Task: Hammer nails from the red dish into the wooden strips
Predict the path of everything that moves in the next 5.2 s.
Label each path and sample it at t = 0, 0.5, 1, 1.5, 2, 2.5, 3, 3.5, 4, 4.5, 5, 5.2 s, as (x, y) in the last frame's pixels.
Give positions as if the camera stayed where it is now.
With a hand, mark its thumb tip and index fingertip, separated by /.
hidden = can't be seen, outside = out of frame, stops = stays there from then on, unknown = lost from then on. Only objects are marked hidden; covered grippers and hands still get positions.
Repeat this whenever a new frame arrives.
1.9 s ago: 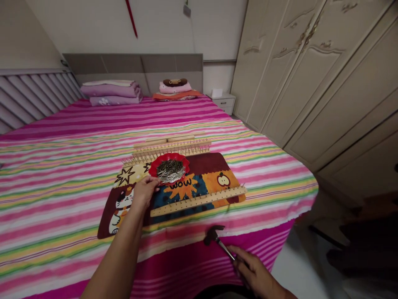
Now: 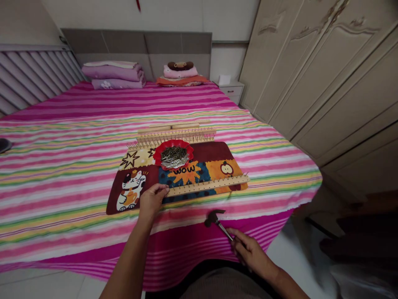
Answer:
claw hammer: (224, 230) (196, 192) (182, 191) (223, 228) (224, 225) (224, 225) (224, 226) (212, 219) (173, 190) (212, 230) (223, 227) (222, 227)
small steel nail: hidden hidden hidden hidden hidden (159, 164) (160, 189) (164, 190) hidden hidden hidden hidden
left hand: (169, 188)/(168, 189) (169, 190)/(169, 191) (168, 190)/(169, 192) (163, 172)/(164, 170) (170, 165)/(172, 166) (162, 165)/(160, 164) (163, 188)/(160, 188) (163, 191)/(163, 190) (164, 191)/(164, 193) (158, 185)/(159, 183) (176, 163)/(177, 166) (176, 163)/(176, 164)
right hand: (231, 240)/(224, 231) (207, 207)/(197, 194) (194, 204)/(181, 191) (232, 238)/(223, 230) (232, 233)/(225, 226) (232, 234)/(225, 227) (233, 235)/(226, 226) (222, 232)/(212, 220) (181, 196)/(171, 190) (225, 240)/(212, 231) (231, 234)/(222, 229) (231, 234)/(222, 229)

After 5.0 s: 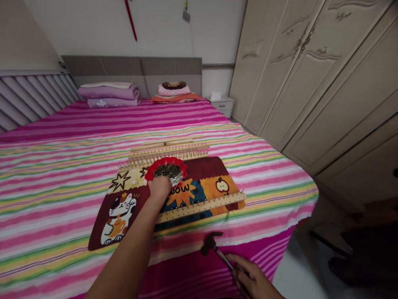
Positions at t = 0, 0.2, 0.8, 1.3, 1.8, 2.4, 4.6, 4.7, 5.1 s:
claw hammer: (222, 256) (222, 255) (221, 255) (222, 256) (198, 248) (161, 224) hidden (232, 251) (233, 254)
small steel nail: hidden hidden (147, 206) (148, 217) (149, 219) hidden hidden hidden hidden
left hand: (170, 183)/(171, 185) (170, 182)/(170, 184) (148, 204)/(144, 203) (150, 215)/(146, 215) (149, 218)/(149, 218) (149, 220)/(149, 220) (175, 176)/(176, 179) (175, 175)/(176, 178) (182, 177)/(175, 178)
right hand: (232, 265)/(222, 257) (231, 265)/(222, 258) (231, 266)/(223, 256) (231, 267)/(224, 256) (210, 265)/(198, 247) (172, 237)/(157, 226) unknown

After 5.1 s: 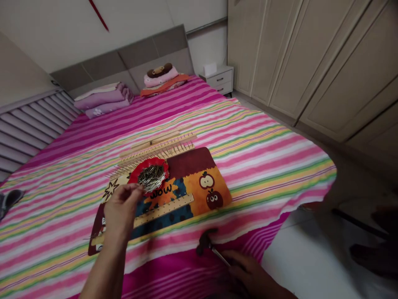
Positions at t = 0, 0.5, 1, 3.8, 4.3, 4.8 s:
small steel nail: (142, 188) (188, 199) (189, 198) hidden hidden hidden
left hand: (145, 187)/(142, 187) (187, 200)/(184, 200) (188, 199)/(186, 199) (152, 183)/(154, 184) (153, 180)/(152, 182) (147, 192)/(145, 186)

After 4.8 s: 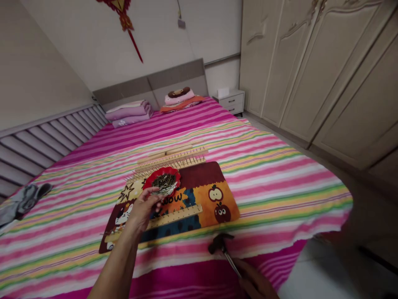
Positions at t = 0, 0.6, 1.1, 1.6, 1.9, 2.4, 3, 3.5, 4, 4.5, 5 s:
claw hammer: hidden (230, 260) (231, 260) (230, 257) (212, 223) (205, 226) (219, 264) stops
small steel nail: (160, 190) (188, 210) (193, 210) (194, 209) (195, 210) hidden hidden hidden hidden hidden hidden
small steel nail: hidden hidden hidden hidden hidden hidden hidden hidden hidden (172, 210) (176, 220)
left hand: (163, 196)/(161, 191) (189, 214)/(187, 210) (193, 210)/(191, 210) (193, 211)/(193, 211) (193, 212)/(195, 212) (193, 213)/(196, 213) (164, 193)/(166, 192) (166, 192)/(166, 194) unknown

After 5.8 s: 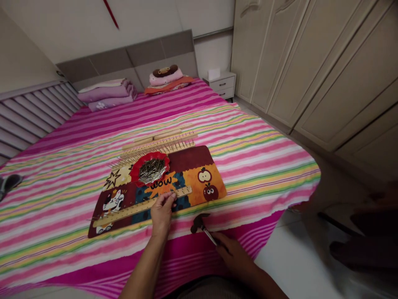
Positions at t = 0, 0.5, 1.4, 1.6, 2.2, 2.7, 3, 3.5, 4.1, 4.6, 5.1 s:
claw hammer: (208, 234) (209, 234) (181, 201) (182, 201) (209, 232) (208, 232) (208, 233) (209, 233) (208, 233) (181, 203) (192, 222)
small steel nail: hidden hidden hidden hidden hidden hidden (148, 174) (167, 193) (172, 194) (175, 195) hidden
left hand: (176, 193)/(173, 193) (177, 194)/(176, 193) (177, 196)/(179, 199) (177, 196)/(180, 198) (153, 178)/(155, 178) (152, 175)/(152, 177) (151, 173)/(148, 174) (168, 192)/(166, 193) (171, 197)/(172, 196) (172, 199)/(175, 199) (172, 200)/(175, 198)
right hand: (217, 246)/(206, 233) (217, 246)/(206, 233) (191, 214)/(179, 197) (194, 218)/(185, 200) (216, 244)/(207, 231) (215, 243)/(206, 230) (215, 244)/(206, 230) (217, 245)/(207, 232) (217, 246)/(206, 231) (189, 220)/(183, 201) (200, 238)/(193, 220)

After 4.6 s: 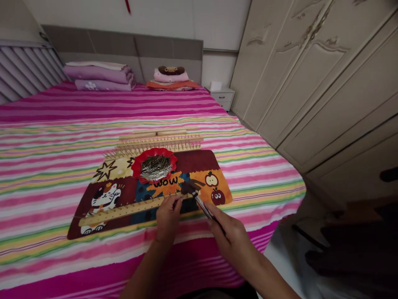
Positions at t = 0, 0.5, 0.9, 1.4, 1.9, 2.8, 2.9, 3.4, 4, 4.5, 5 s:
claw hammer: (201, 203) (207, 225) (209, 236) (210, 237) (209, 236) (210, 236) (210, 237) (206, 230) (195, 212) (207, 240) (208, 238)
small steel nail: hidden hidden hidden hidden (155, 172) (174, 196) (175, 196) (176, 196) hidden hidden hidden
left hand: (180, 200)/(182, 199) (180, 201)/(182, 199) (153, 175)/(155, 176) (154, 174)/(155, 176) (157, 176)/(155, 172) (174, 198)/(173, 197) (175, 198)/(174, 198) (174, 200)/(176, 199) (174, 200)/(177, 200) (152, 177)/(154, 177) (155, 174)/(157, 176)
right hand: (211, 222)/(202, 202) (218, 242)/(208, 223) (218, 248)/(209, 237) (216, 247)/(208, 236) (215, 249)/(208, 238) (217, 249)/(209, 237) (217, 249)/(209, 237) (217, 247)/(206, 228) (206, 229)/(195, 209) (216, 253)/(205, 241) (215, 250)/(206, 237)

